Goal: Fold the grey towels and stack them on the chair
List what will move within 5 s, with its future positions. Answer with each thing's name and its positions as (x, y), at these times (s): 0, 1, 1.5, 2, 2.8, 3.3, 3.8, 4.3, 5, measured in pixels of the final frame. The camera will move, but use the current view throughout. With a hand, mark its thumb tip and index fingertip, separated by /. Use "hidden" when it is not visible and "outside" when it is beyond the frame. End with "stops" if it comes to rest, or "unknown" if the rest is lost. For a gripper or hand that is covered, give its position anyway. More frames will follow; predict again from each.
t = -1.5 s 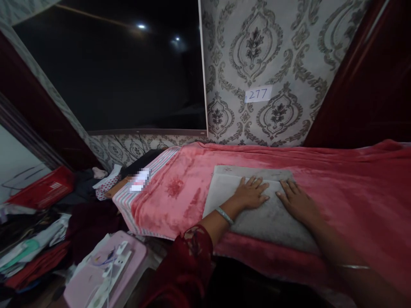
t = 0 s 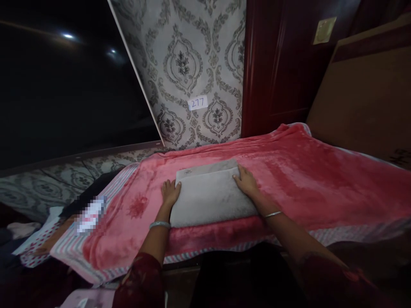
folded grey towel: (210, 194) (214, 198) (205, 145) (211, 202) (208, 195) stops
left hand: (179, 183)/(174, 181) (185, 181)/(182, 184) (166, 155)/(162, 150) (168, 215)/(174, 213) (214, 195)/(208, 183) (179, 197)/(177, 188) (194, 185)/(192, 177) (207, 178)/(204, 171) (182, 181)/(178, 175)

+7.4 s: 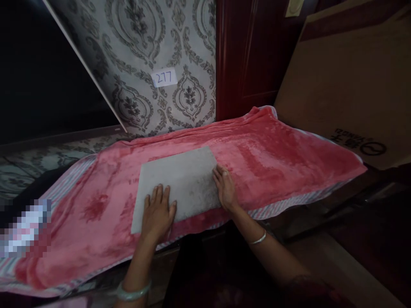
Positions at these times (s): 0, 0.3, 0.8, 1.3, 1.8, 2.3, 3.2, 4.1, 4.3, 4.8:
left hand: (173, 202)/(168, 188) (153, 206)/(146, 194) (163, 191)/(159, 179) (183, 170)/(181, 161) (157, 171)/(153, 165) (155, 180)/(153, 172) (207, 201)/(204, 184) (200, 191)/(201, 176) (216, 190)/(217, 177) (192, 196)/(188, 182)
right hand: (226, 171)/(218, 165) (225, 171)/(216, 166) (205, 158)/(203, 150) (191, 164)/(190, 156) (191, 164)/(191, 156) (191, 163)/(192, 156) (214, 189)/(208, 178) (244, 168)/(234, 157) (235, 174)/(230, 163) (234, 174)/(228, 163)

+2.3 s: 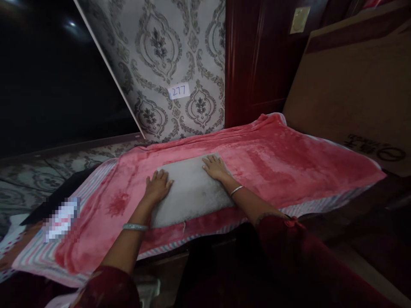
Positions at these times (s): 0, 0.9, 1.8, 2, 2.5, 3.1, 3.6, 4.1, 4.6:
left hand: (171, 181)/(168, 174) (219, 201)/(216, 186) (213, 192)/(213, 178) (227, 191)/(228, 180) (204, 197)/(200, 183) (164, 204)/(159, 194) (160, 192)/(153, 184) (161, 184)/(158, 181) (160, 184)/(152, 178)
right hand: (203, 167)/(203, 160) (225, 190)/(219, 180) (254, 171)/(244, 161) (246, 176)/(240, 166) (244, 176)/(238, 167) (242, 177)/(236, 168) (240, 167)/(238, 160) (222, 167)/(222, 160) (221, 169)/(223, 161)

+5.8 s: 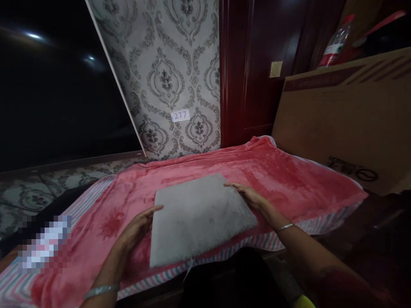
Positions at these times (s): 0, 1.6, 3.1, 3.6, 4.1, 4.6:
folded grey towel: (198, 217) (197, 209) (195, 207) (195, 207) (195, 207) (191, 206)
left hand: (154, 220)/(163, 208) (167, 199)/(167, 202) (177, 203)/(171, 193) (173, 202)/(167, 193) (190, 213)/(185, 195) (202, 223)/(209, 202)
right hand: (234, 190)/(226, 187) (224, 181)/(223, 189) (208, 192)/(207, 183) (216, 192)/(216, 180) (231, 199)/(231, 187) (229, 191)/(223, 184)

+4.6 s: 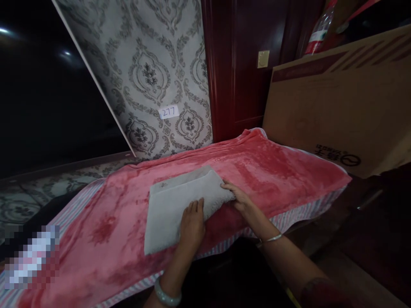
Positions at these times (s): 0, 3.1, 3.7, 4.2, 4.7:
folded grey towel: (183, 205) outside outside stops
left hand: (195, 221)/(201, 200) outside outside outside (244, 184)/(246, 171)

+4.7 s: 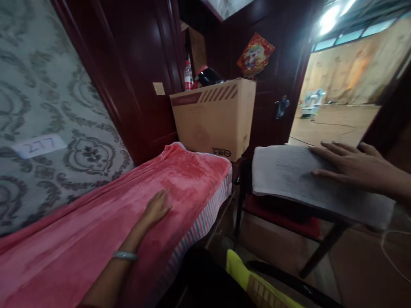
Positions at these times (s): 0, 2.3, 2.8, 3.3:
left hand: (170, 205)/(169, 191) outside unknown

